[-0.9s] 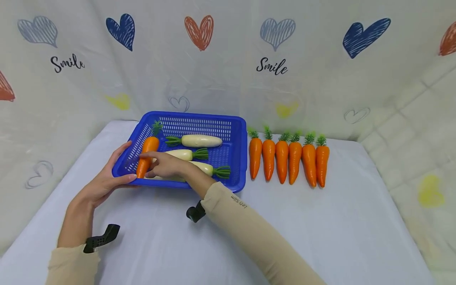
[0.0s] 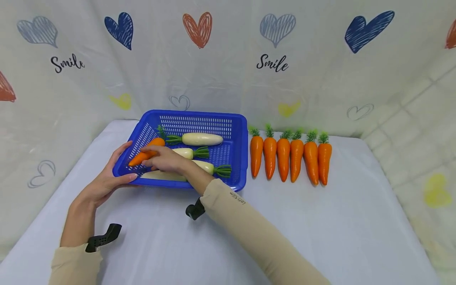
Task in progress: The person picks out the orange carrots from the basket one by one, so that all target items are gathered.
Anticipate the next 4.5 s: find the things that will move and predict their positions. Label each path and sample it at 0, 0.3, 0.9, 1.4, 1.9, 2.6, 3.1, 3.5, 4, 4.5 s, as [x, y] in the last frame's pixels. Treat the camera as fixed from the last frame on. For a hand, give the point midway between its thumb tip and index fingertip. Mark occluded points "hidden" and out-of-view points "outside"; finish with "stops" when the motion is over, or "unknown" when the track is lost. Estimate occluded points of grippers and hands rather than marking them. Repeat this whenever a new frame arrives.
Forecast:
orange toy carrot: [150, 150] [150, 149] [149, 148] [154, 145] [155, 142] [167, 134] [180, 126] [191, 124] [204, 122] [217, 121]
right hand: [145, 156] [142, 156] [141, 155] [147, 159] [150, 159] [167, 154] [179, 147] [190, 144] [205, 141] [219, 138]

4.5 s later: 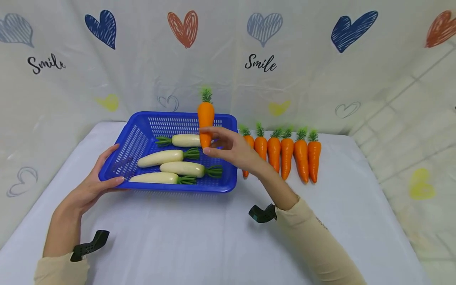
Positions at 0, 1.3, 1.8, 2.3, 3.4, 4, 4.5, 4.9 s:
orange toy carrot: [206, 123] [247, 121] [262, 128] [272, 135] [314, 141] [329, 148] [329, 157] [328, 158]
right hand: [208, 140] [253, 140] [267, 147] [277, 151] [317, 155] [333, 161] [335, 168] [338, 167]

